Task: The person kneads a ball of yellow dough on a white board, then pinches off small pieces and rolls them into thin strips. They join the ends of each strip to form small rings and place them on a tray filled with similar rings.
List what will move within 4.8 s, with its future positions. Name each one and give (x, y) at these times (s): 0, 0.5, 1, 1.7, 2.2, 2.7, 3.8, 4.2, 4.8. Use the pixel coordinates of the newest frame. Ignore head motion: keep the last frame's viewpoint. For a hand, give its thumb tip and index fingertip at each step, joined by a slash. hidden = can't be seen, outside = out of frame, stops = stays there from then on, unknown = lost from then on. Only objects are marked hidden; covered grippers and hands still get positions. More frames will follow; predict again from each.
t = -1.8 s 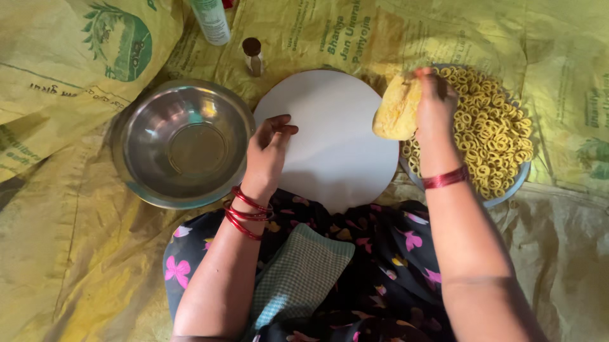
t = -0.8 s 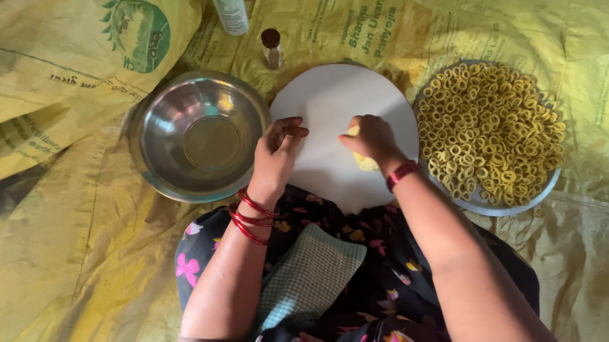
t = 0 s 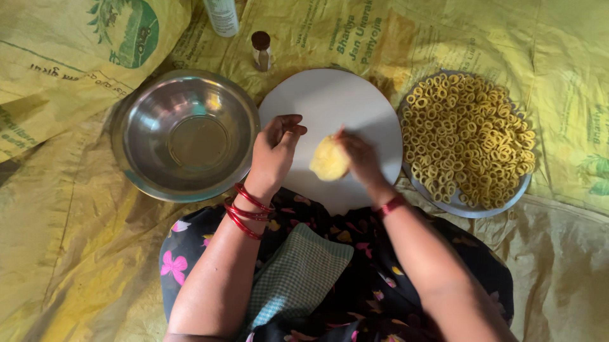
large lump of yellow dough: (330, 158) (342, 155) (342, 155) (342, 155) (335, 146) (346, 125) (345, 130) (339, 119) (335, 134)
left hand: (293, 130)/(300, 119) (292, 129)/(299, 117) (292, 129)/(297, 119) (293, 131)/(298, 122) (294, 134)/(300, 122) (295, 132)/(299, 121) (317, 165)/(309, 152) (332, 198)/(324, 180) (329, 201)/(320, 185)
right hand: (352, 135)/(345, 129) (495, 61)/(478, 18) (381, 102)/(366, 100) (370, 113)/(363, 113) (309, 161)/(340, 130) (333, 102)/(364, 84) (306, 134)/(330, 120) (317, 93)/(338, 81) (315, 117)/(327, 99)

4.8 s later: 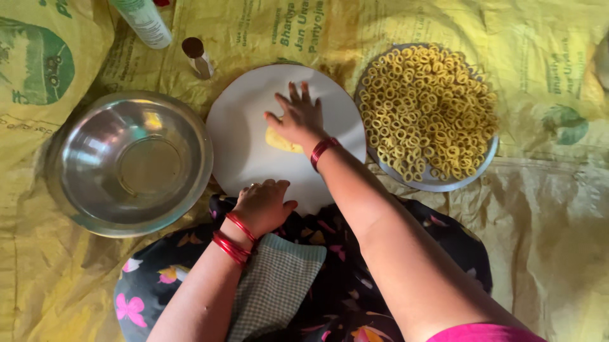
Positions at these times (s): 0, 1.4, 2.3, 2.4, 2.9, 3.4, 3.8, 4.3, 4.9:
large lump of yellow dough: (285, 137) (279, 131) (273, 138) (269, 134) (302, 158) (284, 156) (284, 156) (298, 161) (281, 161)
left hand: (296, 204)/(284, 188) (306, 231)/(291, 230) (302, 224)/(293, 225) (304, 222)/(293, 223) (301, 224)/(295, 224) (302, 228)/(295, 226) (310, 232)/(298, 232) (308, 229)/(298, 228) (314, 237)/(304, 240)
right hand: (267, 116)/(278, 94) (251, 139)/(269, 130) (261, 120)/(270, 118) (271, 110)/(267, 105) (326, 156)/(325, 141) (266, 166)/(286, 130) (267, 142)/(278, 127) (270, 139)/(282, 128) (271, 188)/(271, 145)

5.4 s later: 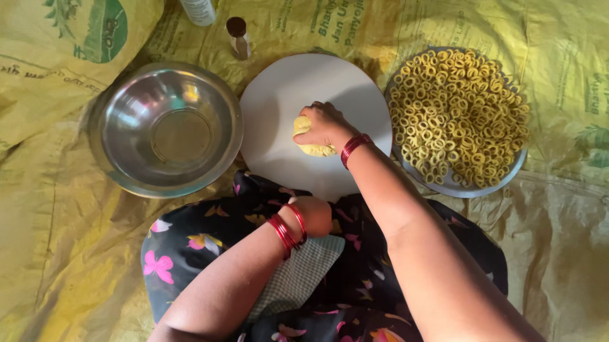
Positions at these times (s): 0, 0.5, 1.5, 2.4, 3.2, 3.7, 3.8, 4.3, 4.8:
large lump of yellow dough: (313, 137) (335, 144) (337, 135) (325, 147) (329, 143) (328, 154) (328, 154) (322, 170) (315, 169)
left hand: (320, 227)/(316, 229) (320, 230)/(316, 232) (333, 225)/(324, 224) (330, 235)/(327, 237) (332, 232)/(323, 233) (333, 230)/(321, 229) (334, 231)/(321, 229) (323, 200)/(302, 200) (271, 131)/(285, 134)
right hand: (298, 143)/(302, 119) (324, 136)/(346, 113) (324, 104)/(334, 92) (296, 152)/(306, 128) (302, 154)/(307, 130) (320, 102)/(322, 98) (310, 100)/(313, 85) (309, 169)/(315, 138) (298, 178)/(311, 152)

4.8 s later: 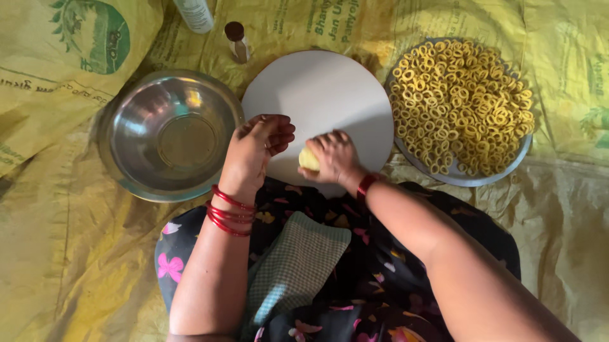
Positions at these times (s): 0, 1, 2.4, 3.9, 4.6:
large lump of yellow dough: (317, 158) (325, 141) (324, 141) (328, 137) (331, 136)
left hand: (271, 119)/(285, 121) (279, 112)/(281, 114) (287, 118)/(286, 121) (289, 168)/(275, 166) (304, 176)/(286, 176)
right hand: (301, 168)/(312, 142) (345, 86)/(347, 76) (321, 185)/(326, 140) (296, 174)/(296, 137) (292, 168)/(294, 131)

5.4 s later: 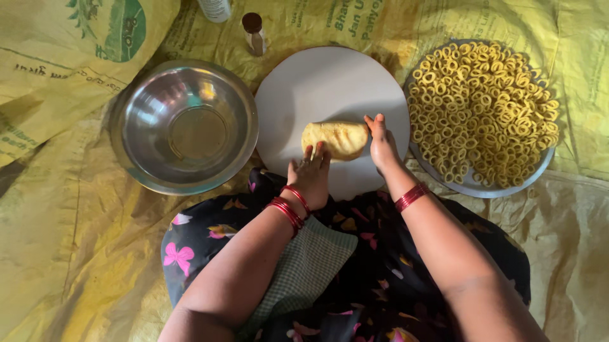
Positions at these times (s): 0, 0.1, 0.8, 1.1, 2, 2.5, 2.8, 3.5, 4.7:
large lump of yellow dough: (335, 141) (333, 140) (328, 141) (332, 139) (333, 142) (327, 142) (325, 121) (302, 80) (309, 83)
left hand: (320, 186)/(325, 148) (319, 189)/(326, 150) (317, 199)/(325, 152) (317, 191)/(325, 151) (323, 197)/(324, 174) (313, 197)/(306, 182) (323, 205)/(316, 196) (334, 214)/(332, 205) (335, 213)/(332, 207)
right hand: (380, 116)/(366, 117) (382, 114)/(366, 112) (336, 154)/(353, 126) (391, 110)/(370, 113) (359, 152)/(372, 120) (296, 170)/(309, 126) (299, 128)/(309, 106) (303, 38)/(304, 31) (326, 101)/(327, 87)

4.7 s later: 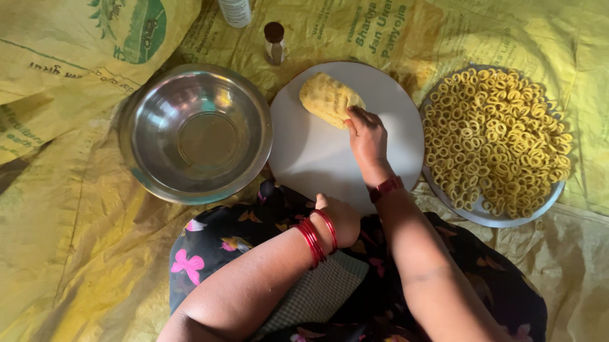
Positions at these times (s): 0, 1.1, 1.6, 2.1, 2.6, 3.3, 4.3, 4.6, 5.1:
small piece of yellow dough: hidden (410, 167) (391, 165) (373, 164) (369, 163) (375, 164) (375, 164) (375, 164) (368, 162)
left hand: (347, 233)/(343, 226) (332, 229)/(329, 226) (363, 232)/(365, 217) (341, 223)/(338, 213) (338, 224)/(333, 216) (345, 165)/(338, 177) (357, 181)/(354, 177) (356, 180)/(358, 183) (359, 195)/(357, 205)
right hand: (346, 119)/(349, 106) (406, 146)/(403, 148) (406, 125)/(403, 149) (370, 166)/(368, 151) (370, 158)/(368, 156) (422, 125)/(393, 133) (392, 145)/(399, 141) (394, 136)/(390, 138) (363, 165)/(360, 155)

